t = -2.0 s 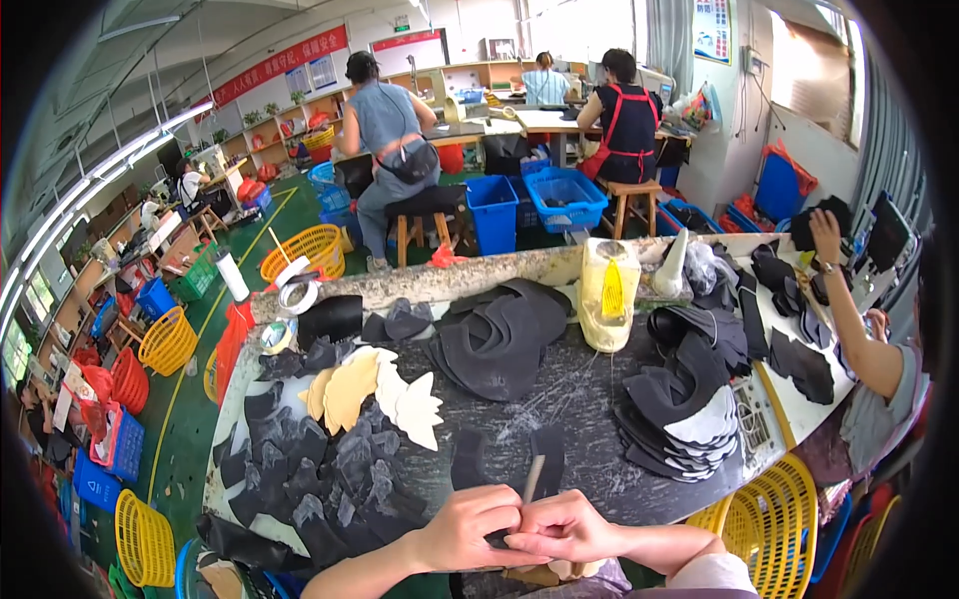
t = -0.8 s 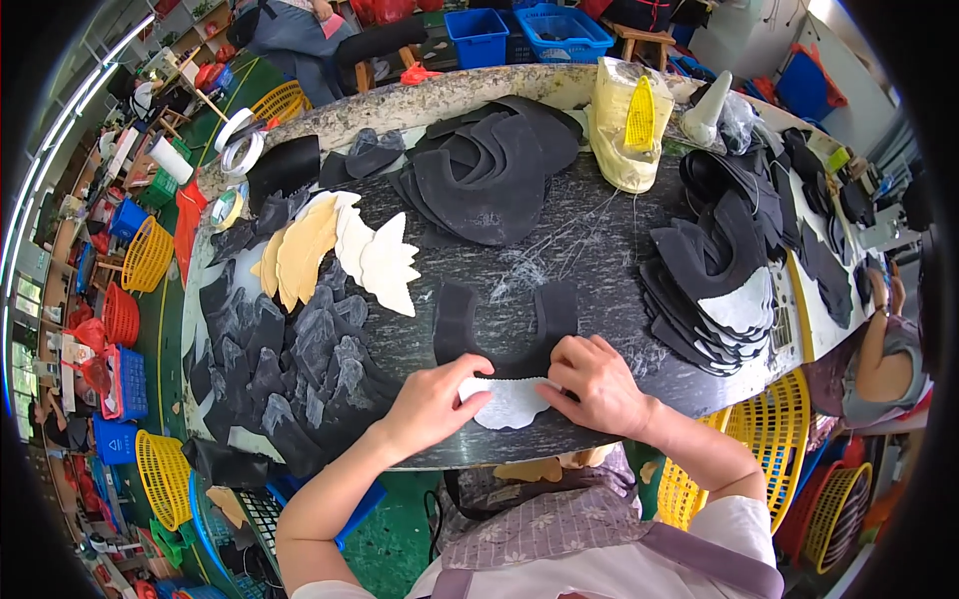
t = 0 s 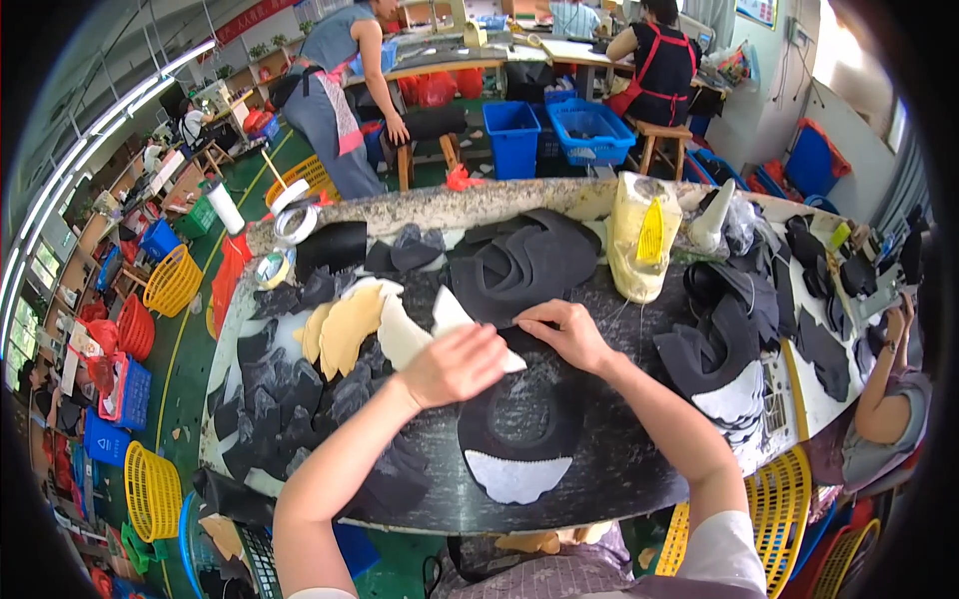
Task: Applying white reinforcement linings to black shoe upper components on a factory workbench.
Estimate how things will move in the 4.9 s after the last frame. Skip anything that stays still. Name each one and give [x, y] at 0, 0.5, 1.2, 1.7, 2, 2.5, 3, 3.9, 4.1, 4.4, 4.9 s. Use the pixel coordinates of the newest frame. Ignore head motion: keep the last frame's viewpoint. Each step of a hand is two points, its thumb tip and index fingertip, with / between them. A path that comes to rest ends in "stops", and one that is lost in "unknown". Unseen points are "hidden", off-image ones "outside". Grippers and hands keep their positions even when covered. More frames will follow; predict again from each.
white scalloped lining: [468, 332] [464, 365] [545, 457] [437, 580] [531, 510] [526, 465] [558, 470] stops
white scalloped lining: [402, 335] [402, 335] [402, 335] [402, 335] [402, 335] [402, 335] [412, 345] [536, 423] [536, 448] [468, 476] [490, 481]
black U-shaped shoe upper: [502, 302] [522, 456] [517, 450] [517, 450] [517, 450] [517, 450] [517, 450] hidden hidden hidden hidden
black U-shaped shoe upper: hidden [505, 316] [505, 316] [505, 316] [505, 316] [505, 316] [510, 212] [512, 443] stops
left hand: [489, 361]/[496, 346] [487, 401]/[510, 381] [542, 534]/[546, 509] [392, 542]/[389, 560] [517, 529]/[515, 493] [492, 465]/[485, 432] [394, 336]/[392, 323] [525, 507]/[514, 486] [521, 518]/[527, 505] [421, 473]/[438, 436] [501, 505]/[504, 501]
right hand: [529, 324]/[525, 313] [528, 479]/[527, 466] [536, 519]/[552, 523] [559, 522]/[565, 514] [546, 518]/[556, 512] [553, 448]/[577, 435] [564, 264]/[562, 250] [518, 499]/[530, 502] [526, 514]/[538, 515] [589, 478]/[596, 499] [526, 514]/[518, 484]

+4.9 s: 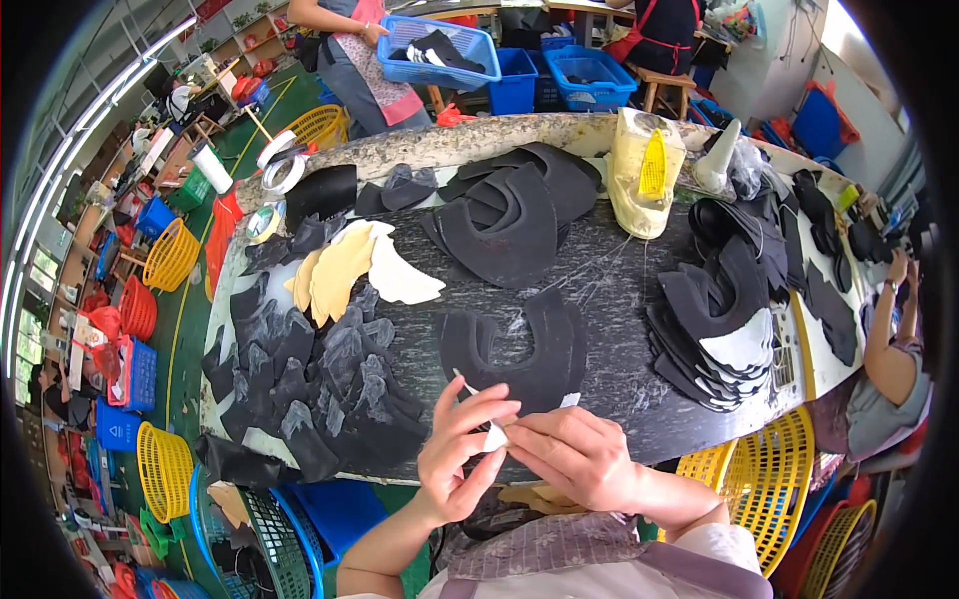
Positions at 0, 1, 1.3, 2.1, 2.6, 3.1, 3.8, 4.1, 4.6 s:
white scalloped lining: [489, 424] [492, 419] [493, 457] [460, 470] [511, 478] [510, 402] [514, 400] [514, 400] hidden
black U-shaped shoe upper: [502, 252] [502, 252] [502, 252] [502, 252] [502, 252] [502, 252] [495, 186] [505, 294] [516, 385]
left hand: [501, 451]/[504, 446] [488, 491]/[469, 489] [504, 486]/[495, 483] [381, 457]/[407, 480] [516, 524]/[513, 467] [496, 409]/[490, 385] [402, 268]/[405, 259] [419, 280]/[433, 264] [448, 295]/[464, 253]
right hand: [528, 461]/[519, 428] [593, 387]/[583, 393] [531, 467]/[534, 459] [521, 452]/[509, 432] [532, 496]/[551, 486] [540, 410]/[563, 413] [558, 207]/[555, 190] [527, 327]/[529, 316] [526, 422]/[510, 393]

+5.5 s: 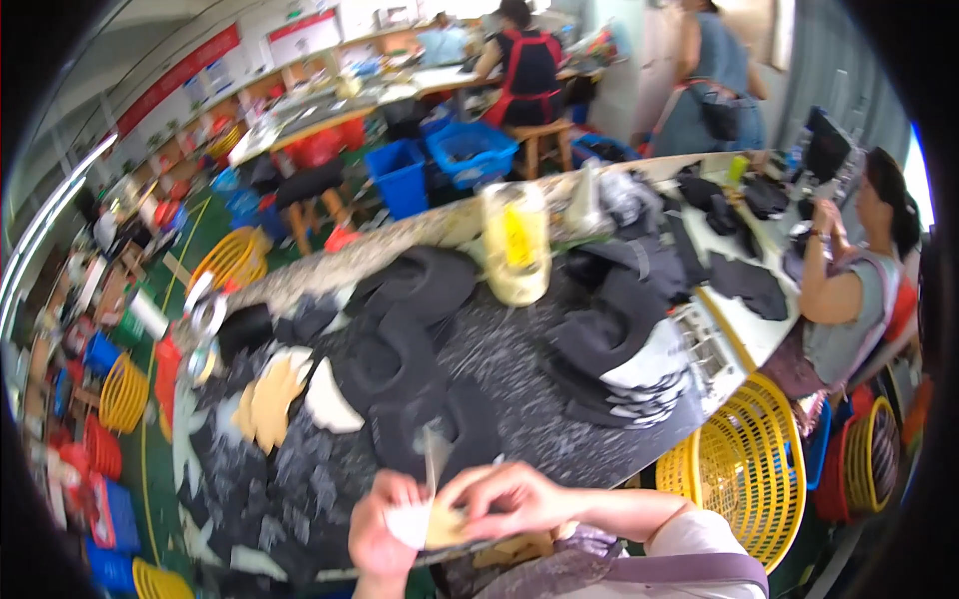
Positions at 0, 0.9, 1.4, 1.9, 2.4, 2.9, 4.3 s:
white scalloped lining: [414, 517] [456, 483] [459, 482] hidden hidden hidden hidden
white scalloped lining: [330, 401] [330, 401] [321, 390] [314, 403] [329, 378] [360, 449] [466, 527]
black U-shaped shoe upper: [393, 367] [393, 367] [373, 382] [418, 471] [417, 463] stops
tan backing paper: [447, 524] [523, 543] hidden hidden hidden hidden hidden
left hand: [377, 524]/[402, 515] [440, 486]/[431, 466] [350, 428]/[349, 413] [325, 431]/[326, 410] [320, 445]/[305, 397] [415, 480]/[423, 447] [464, 535]/[449, 512]
right hand: [469, 526]/[486, 523] [490, 466]/[503, 459] [427, 379]/[403, 371] [456, 508]/[449, 483] [350, 398]/[343, 393] [446, 481]/[439, 492] [498, 517]/[503, 506]

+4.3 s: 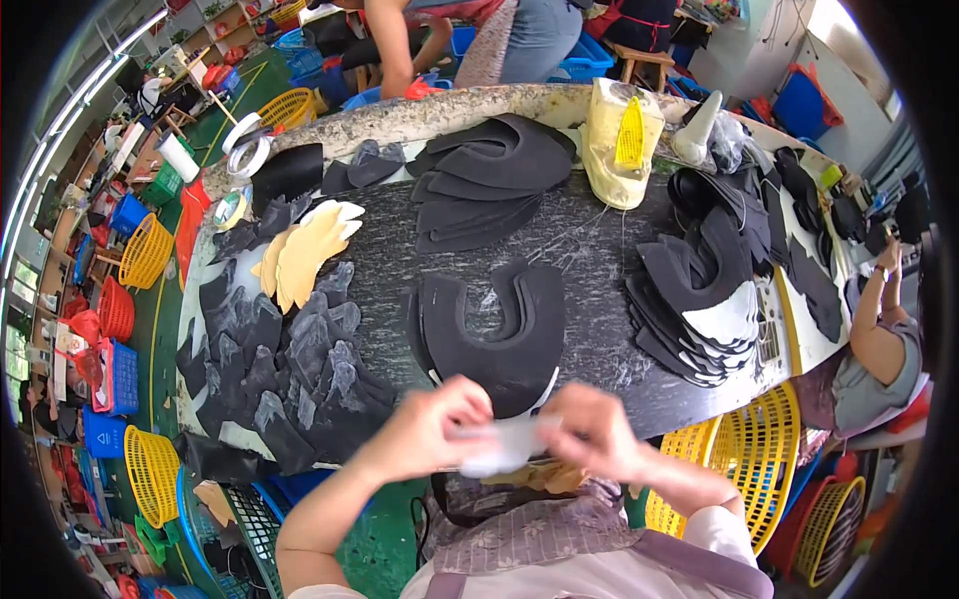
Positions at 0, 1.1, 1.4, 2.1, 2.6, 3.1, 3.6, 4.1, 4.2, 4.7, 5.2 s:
white scalloped lining: [502, 443] [503, 387] [503, 387] [503, 387] hidden hidden hidden hidden hidden hidden hidden
white scalloped lining: hidden [326, 234] [330, 234] [415, 195] [389, 262] [503, 317] [549, 379] [452, 471] [378, 523] [501, 372] [499, 373]
white scalloped lining: hidden hidden hidden hidden [371, 248] [365, 224] [356, 248] stops
black U-shaped shoe upper: [502, 162] [475, 181] [455, 174] [484, 181] [499, 357] [493, 351] stops
tan backing paper: hidden hidden hidden hidden hidden hidden hidden [547, 457] [512, 474] [559, 472] hidden
left hand: [495, 451]/[485, 420] [323, 258]/[309, 235] [307, 238]/[309, 224] [485, 211]/[477, 207] [459, 298]/[450, 288] [383, 244]/[375, 239] [529, 463]/[524, 431] [366, 447]/[387, 456] [334, 510]/[362, 509] [462, 373]/[455, 347] [383, 293]/[366, 266]
right hand: [539, 439]/[545, 428] [527, 206]/[515, 190] [509, 159]/[508, 160] [508, 168]/[512, 155] [514, 361]/[496, 355] [554, 364]/[535, 380] [520, 451]/[520, 453] [551, 433]/[568, 445] [521, 476]/[523, 468] [546, 367]/[559, 359] [532, 276]/[538, 256]

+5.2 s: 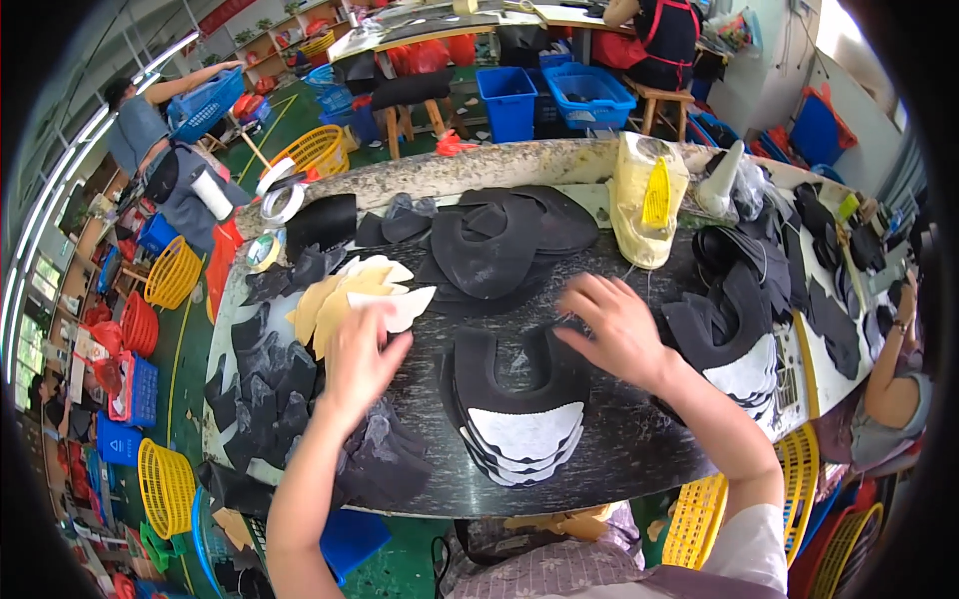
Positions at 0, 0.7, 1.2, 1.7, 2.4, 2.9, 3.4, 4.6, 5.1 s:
white scalloped lining: [393, 307] [380, 312] [520, 421] [477, 547] [518, 438] [527, 438] [527, 438] hidden hidden
white scalloped lining: hidden hidden hidden hidden hidden [370, 284] [370, 284] [473, 340] [537, 278]
black U-shaped shoe upper: [485, 267] [506, 383] [517, 410] [517, 410] [517, 410] [517, 410] [517, 410] hidden hidden
black U-shaped shoe upper: hidden [533, 223] [533, 223] [533, 223] [533, 223] [524, 222] [512, 251] [512, 410] [512, 410]
tan backing paper: hidden hidden hidden [545, 534] [575, 523] hidden hidden hidden hidden
left hand: [414, 349]/[399, 323] [364, 330]/[391, 309] [516, 499]/[501, 478] [372, 514]/[374, 538] [503, 437]/[501, 410] [369, 314]/[355, 276] [373, 310]/[365, 288] [461, 346]/[446, 339] [379, 236]/[366, 225]
right hand: [560, 338]/[567, 318] [531, 410]/[517, 395] [522, 495]/[531, 496] [548, 506]/[552, 517] [554, 430]/[570, 426] [585, 241]/[577, 226] [525, 279]/[521, 262] [477, 364]/[478, 366] [594, 273]/[601, 293]

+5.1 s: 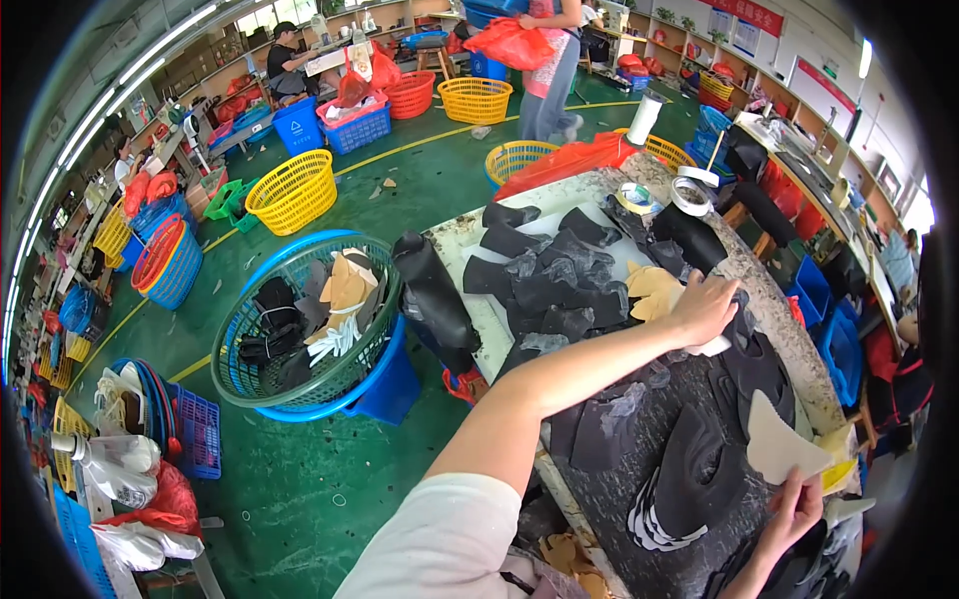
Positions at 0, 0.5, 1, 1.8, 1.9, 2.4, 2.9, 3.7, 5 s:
white scalloped lining: [779, 445] [765, 468] [752, 490] [635, 547] [611, 552] [671, 508] [671, 510] hidden hidden
white scalloped lining: [707, 338] [686, 329] [686, 329] [686, 329] [686, 329] [686, 329] [686, 329] [710, 384] [616, 552]
black U-shaped shoe upper: hidden hidden hidden [755, 372] [755, 372] [755, 372] [755, 372] [705, 502] [692, 497]
tan backing paper: hidden hidden hidden [647, 595] outside [638, 589] [638, 589] [638, 589] hidden
left hand: [750, 319]/[752, 304] [741, 501]/[766, 496] [702, 570]/[716, 547] [646, 480]/[626, 504] [634, 512]/[600, 525] [659, 501]/[675, 483] [664, 475]/[683, 467] [698, 430]/[716, 430] [623, 566]/[644, 547]
right hand: [799, 474]/[787, 487] [770, 513]/[761, 499] [736, 554]/[725, 557] [678, 582]/[667, 598] [634, 581]/[639, 584] [685, 521]/[691, 532] [630, 552]/[668, 512] [671, 515]/[684, 491] [629, 572]/[636, 568]

